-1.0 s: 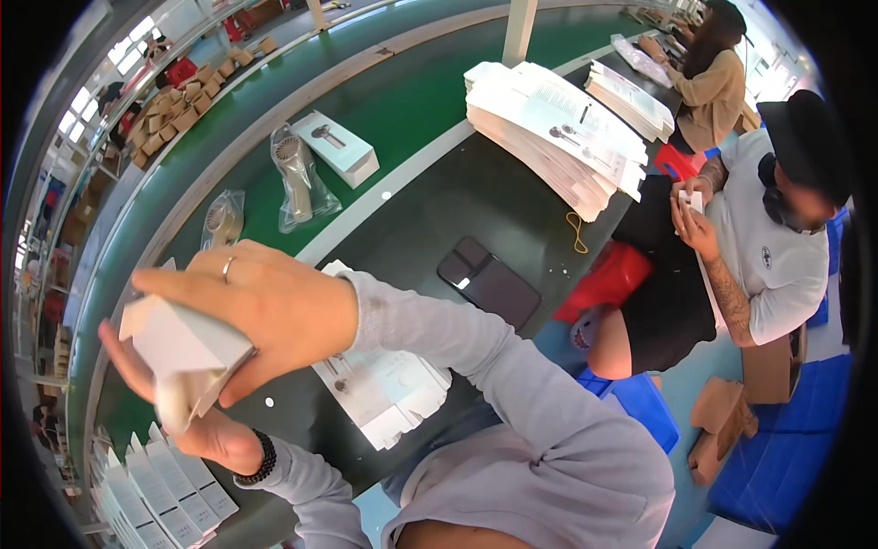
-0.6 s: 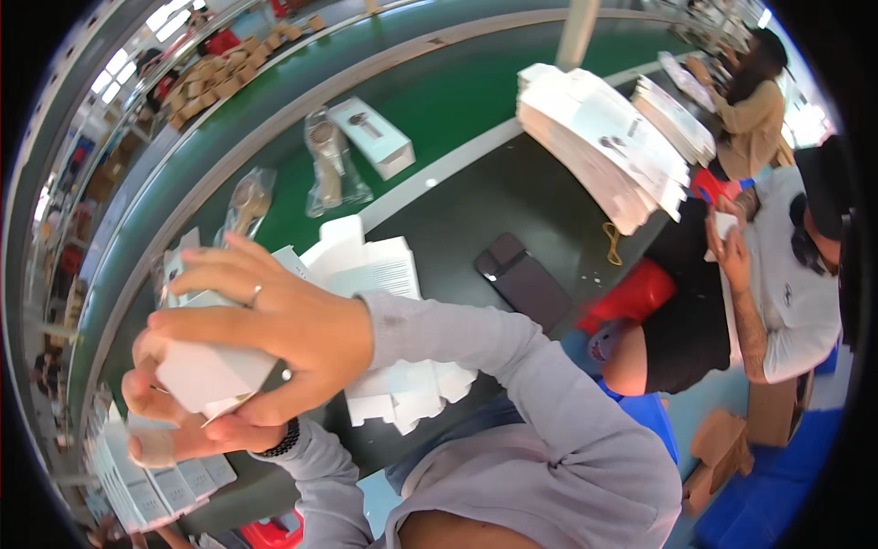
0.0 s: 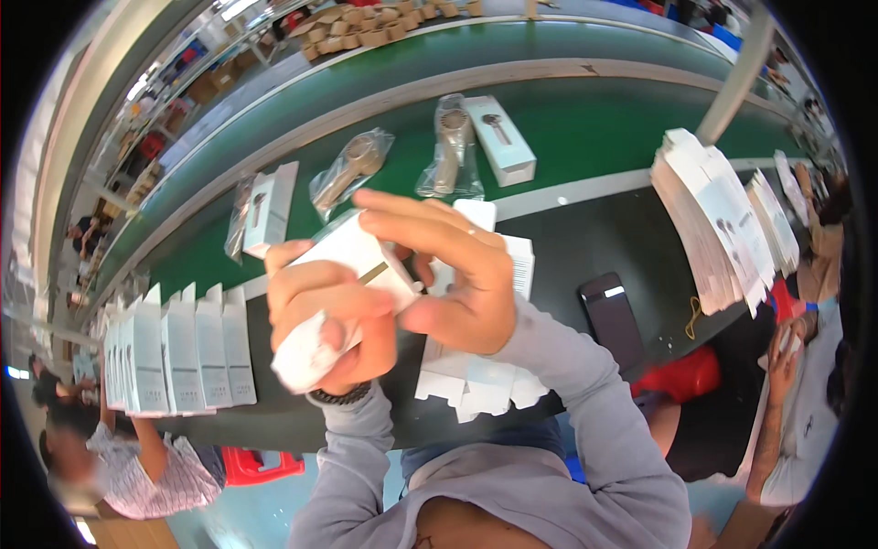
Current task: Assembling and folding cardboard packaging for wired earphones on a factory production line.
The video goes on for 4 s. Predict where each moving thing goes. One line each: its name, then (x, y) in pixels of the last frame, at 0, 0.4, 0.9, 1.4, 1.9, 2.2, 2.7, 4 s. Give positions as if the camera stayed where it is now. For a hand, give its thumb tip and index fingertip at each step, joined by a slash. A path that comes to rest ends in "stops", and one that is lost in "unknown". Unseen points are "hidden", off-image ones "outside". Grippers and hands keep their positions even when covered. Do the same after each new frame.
white cardboard product box: (354, 268) (407, 245) (461, 211) (491, 182) (473, 142) (511, 137) (389, 172) (389, 172)
white cardboard product box: (477, 354) (477, 354) (477, 354) (477, 354) (477, 354) (477, 354) (463, 370) (657, 162)
left hand: (389, 290)/(341, 325) (431, 300)/(372, 215) (516, 321)/(476, 194) (542, 352)/(378, 264) (551, 301)/(508, 215) (502, 327)/(465, 269) (476, 341)/(461, 303) (463, 289)/(483, 189)
right hand: (392, 299)/(373, 224) (436, 229)/(404, 198) (455, 218)/(452, 173) (508, 219)/(489, 134) (538, 166)/(558, 97) (531, 153)/(526, 118) (524, 235)/(506, 166) (552, 165)/(541, 107)

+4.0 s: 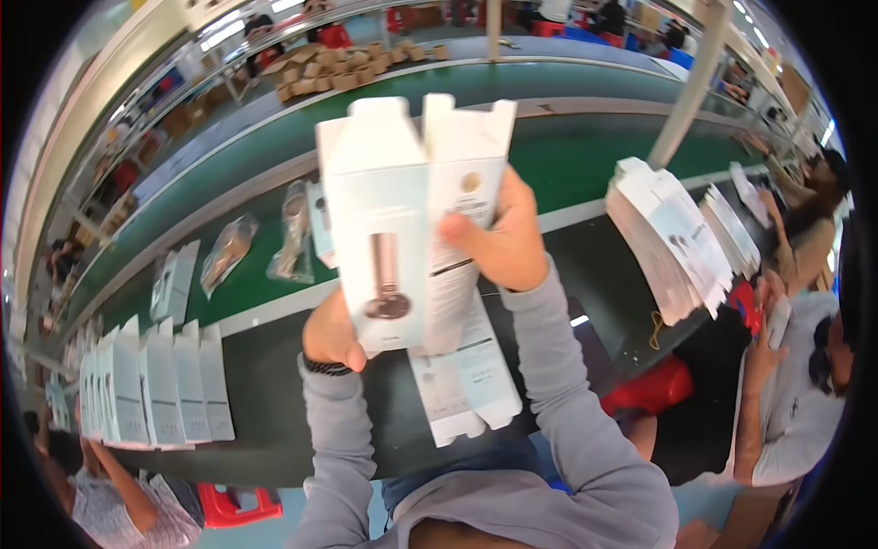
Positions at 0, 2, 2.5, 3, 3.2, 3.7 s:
white cardboard product box: (409, 226) (333, 296) (339, 280) (336, 292) (342, 278) (343, 206)
left hand: (353, 362)/(389, 251) (379, 354)/(317, 354) (446, 362)/(393, 316) (406, 391)/(274, 308) (429, 329)/(321, 227) (359, 226)/(301, 206)
right hand: (440, 224)/(439, 158) (378, 314)/(360, 272) (371, 291)/(361, 235) (376, 328)/(352, 211) (386, 298)/(355, 205) (407, 318)/(376, 251)

